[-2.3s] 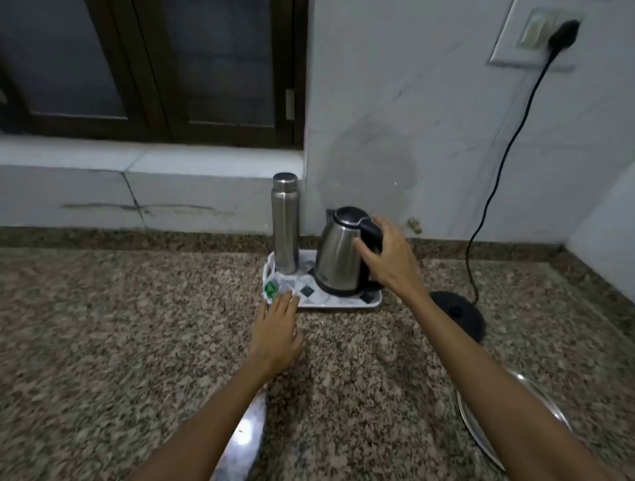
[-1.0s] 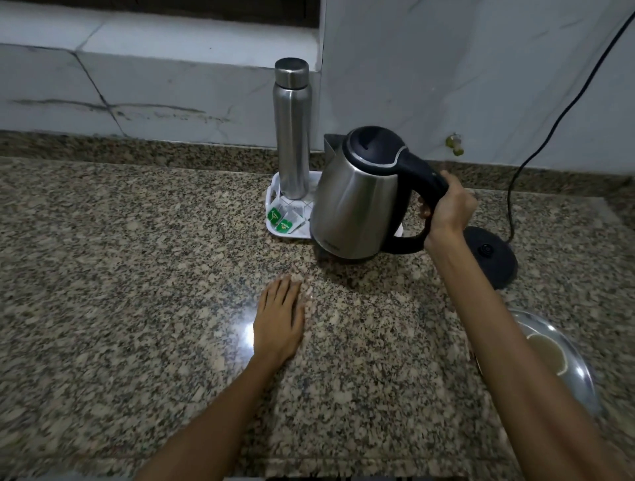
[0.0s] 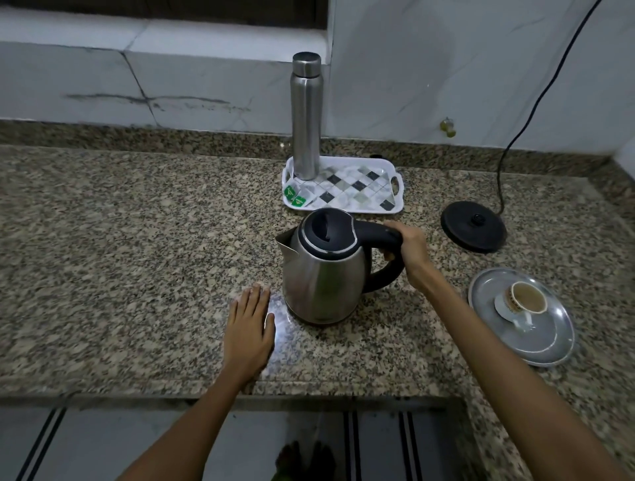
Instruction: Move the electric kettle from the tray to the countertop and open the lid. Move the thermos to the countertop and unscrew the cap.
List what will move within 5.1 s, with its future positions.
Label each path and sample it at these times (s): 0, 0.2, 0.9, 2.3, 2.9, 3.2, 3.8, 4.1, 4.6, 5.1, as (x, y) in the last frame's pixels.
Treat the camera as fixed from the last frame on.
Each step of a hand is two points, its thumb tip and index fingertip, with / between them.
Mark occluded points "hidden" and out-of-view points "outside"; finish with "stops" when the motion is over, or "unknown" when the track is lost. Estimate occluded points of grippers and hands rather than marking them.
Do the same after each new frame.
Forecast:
tall steel thermos: (307, 123) (307, 123) (307, 123) (306, 122) (288, 89) (243, 138) (210, 256) (203, 259) stops
round steel thermos cap: (307, 64) (307, 64) (307, 64) (307, 65) (290, 18) (241, 50) (201, 195) (192, 200) (158, 208) (176, 206)
left hand: (270, 312)/(263, 286) (270, 312)/(263, 286) (270, 312)/(263, 286) (255, 276)/(253, 256) (254, 277)/(252, 258) (234, 290)/(232, 269) (201, 307)/(201, 285) (201, 306)/(202, 284) (180, 229)/(210, 183) (188, 234)/(214, 192)
right hand: (386, 220)/(381, 239) (374, 199)/(373, 211) (360, 184)/(351, 189) (285, 98)/(316, 88) (264, 66)/(295, 50) (209, 112)/(245, 93) (178, 239)/(213, 206) (170, 244)/(205, 209) (167, 247)/(205, 211) (173, 249)/(206, 212)

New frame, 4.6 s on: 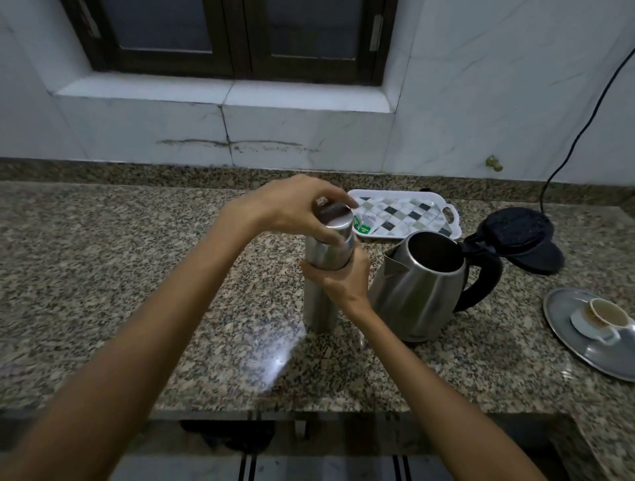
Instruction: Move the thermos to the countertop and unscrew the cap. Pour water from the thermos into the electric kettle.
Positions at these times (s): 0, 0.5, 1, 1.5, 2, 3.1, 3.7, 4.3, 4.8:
tall steel thermos: (325, 278) (326, 278) (327, 279) (328, 279) (328, 279) (327, 276) (327, 273) (330, 269) (342, 266)
round steel thermos cap: (335, 220) (335, 221) (337, 223) (338, 222) (334, 224) (312, 184) (279, 314) (286, 314) (286, 314)
left hand: (352, 238)/(362, 202) (340, 246)/(352, 211) (336, 254)/(354, 215) (340, 241)/(361, 214) (365, 219)/(332, 212) (333, 194)/(319, 177) (301, 321)/(270, 297) (333, 321)/(288, 275) (375, 277)/(321, 243)
right hand: (302, 261)/(330, 230) (303, 264)/(332, 230) (303, 261)/(334, 232) (304, 263)/(332, 233) (304, 262)/(332, 232) (302, 266)/(335, 230) (302, 262)/(335, 232) (323, 281)/(360, 247) (426, 353)/(468, 331)

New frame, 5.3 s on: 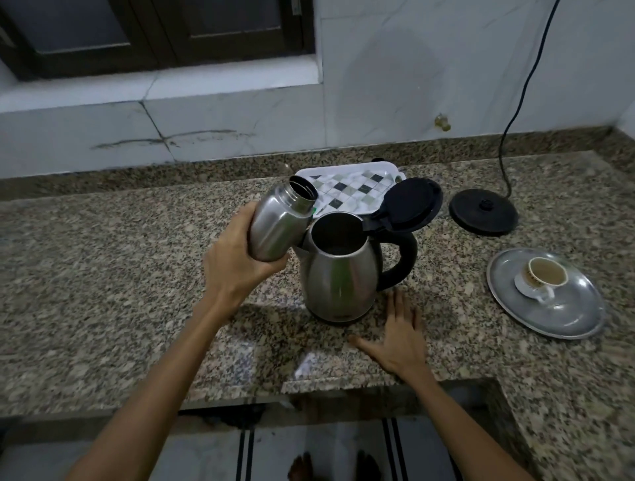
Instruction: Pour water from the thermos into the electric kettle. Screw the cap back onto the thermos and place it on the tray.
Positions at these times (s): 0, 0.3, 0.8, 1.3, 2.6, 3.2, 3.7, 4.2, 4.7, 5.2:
tall steel thermos: (270, 233) (252, 237) (228, 222) (213, 218) (157, 300) (126, 309) stops
round steel thermos cap: (218, 308) (218, 308) (218, 308) (218, 308) (218, 308) (213, 313) (195, 271) (105, 230) (72, 265) (83, 265)
left hand: (291, 256)/(262, 203) (275, 260)/(275, 202) (249, 240)/(268, 195) (239, 235)/(262, 194) (195, 303)/(139, 273) (166, 311)/(102, 285) (162, 311)/(108, 286) (159, 312)/(106, 287) (157, 311)/(107, 287) (161, 309)/(104, 282)
right hand: (349, 334)/(395, 289) (350, 333)/(396, 289) (350, 334)/(395, 290) (348, 332)/(394, 290) (267, 344)/(272, 337) (215, 316)/(208, 299) (165, 275)/(185, 266) (73, 228)/(105, 214) (55, 298)/(49, 249) (52, 297)/(74, 243)

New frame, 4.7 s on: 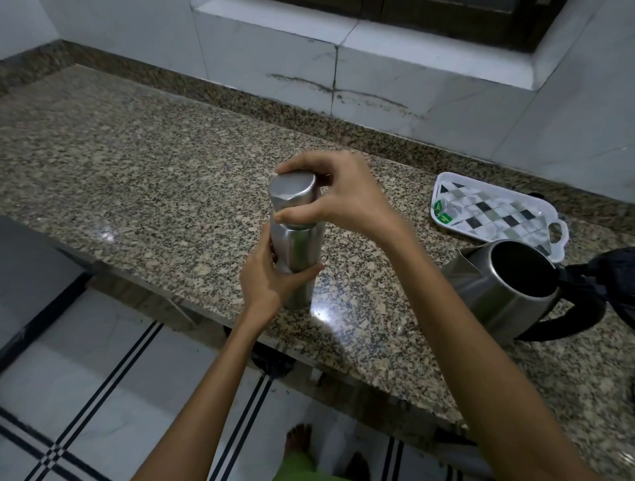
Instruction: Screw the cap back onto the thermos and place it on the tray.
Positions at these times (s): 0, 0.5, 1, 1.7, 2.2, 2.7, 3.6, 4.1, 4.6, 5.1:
tall steel thermos: (297, 249) (294, 247) (303, 249) (295, 259) (296, 259) (297, 262) (298, 259) (311, 257) (344, 206) (416, 125)
round steel thermos cap: (294, 191) (296, 194) (300, 196) (294, 207) (296, 205) (301, 216) (301, 210) (314, 212) (354, 149) (435, 77)
left hand: (327, 263)/(280, 217) (327, 262)/(280, 211) (328, 264)/(287, 221) (323, 264)/(288, 217) (326, 266)/(291, 221) (329, 268)/(296, 217) (328, 270)/(294, 221) (324, 280)/(311, 228) (355, 234)/(320, 185) (409, 174)/(392, 127)
right hand: (277, 216)/(280, 167) (269, 213)/(297, 170) (280, 209)/(296, 189) (271, 205)/(283, 193) (298, 221)/(274, 201) (282, 197)/(317, 188) (291, 207)/(309, 192) (286, 224)/(294, 201) (313, 144)/(347, 162) (394, 231)/(407, 230)

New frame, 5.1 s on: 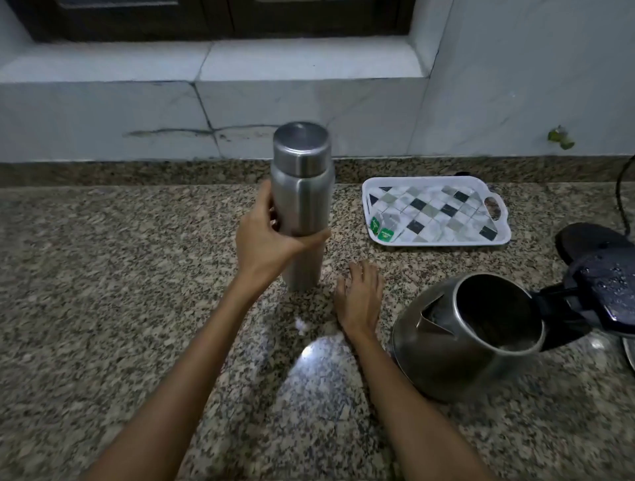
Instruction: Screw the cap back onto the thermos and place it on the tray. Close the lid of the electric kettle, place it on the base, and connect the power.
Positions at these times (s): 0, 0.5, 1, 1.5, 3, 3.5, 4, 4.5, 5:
steel electric kettle with black handle: (472, 335) (472, 335) (472, 335) (472, 335) (461, 334) (455, 337) (456, 336) (462, 333) (579, 319)
tall steel thermos: (303, 220) (409, 116) (405, 140) (399, 142) stops
round steel thermos cap: (302, 148) (427, 39) (424, 80) (413, 81) stops
left hand: (328, 234)/(286, 178) (432, 129)/(397, 83) (426, 148)/(399, 114) (421, 150)/(392, 123) (379, 369)/(367, 342) (377, 369)/(366, 343) (378, 370)/(367, 343) (381, 369)/(369, 342) (474, 333)/(466, 307)
right hand: (339, 275)/(353, 264) (339, 271)/(350, 263) (336, 269)/(346, 264) (335, 270)/(346, 264) outside (487, 296)/(464, 277) (494, 289)/(466, 273) (595, 297)/(556, 326) outside

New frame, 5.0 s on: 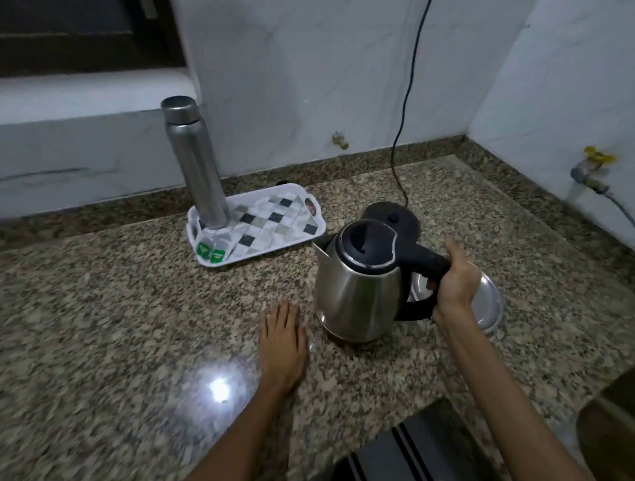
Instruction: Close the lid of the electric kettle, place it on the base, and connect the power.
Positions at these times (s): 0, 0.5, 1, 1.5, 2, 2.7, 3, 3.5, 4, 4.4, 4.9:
steel electric kettle with black handle: (362, 283) (415, 189) (405, 188) (402, 190) (404, 193) stops
left hand: (300, 323)/(293, 301) (364, 261)/(356, 243) (365, 259)/(358, 244) (365, 259)/(359, 243) (365, 260)/(359, 243) (362, 227)/(360, 225) (377, 27)/(374, 7) outside outside outside (396, 201)/(389, 176)
right hand: (445, 240)/(435, 264) (490, 166)/(479, 179) (472, 164)/(463, 175) (463, 162)/(455, 172) (462, 151)/(453, 170) (466, 158)/(454, 180) (472, 79)/(465, 82) outside outside outside (468, 150)/(468, 141)

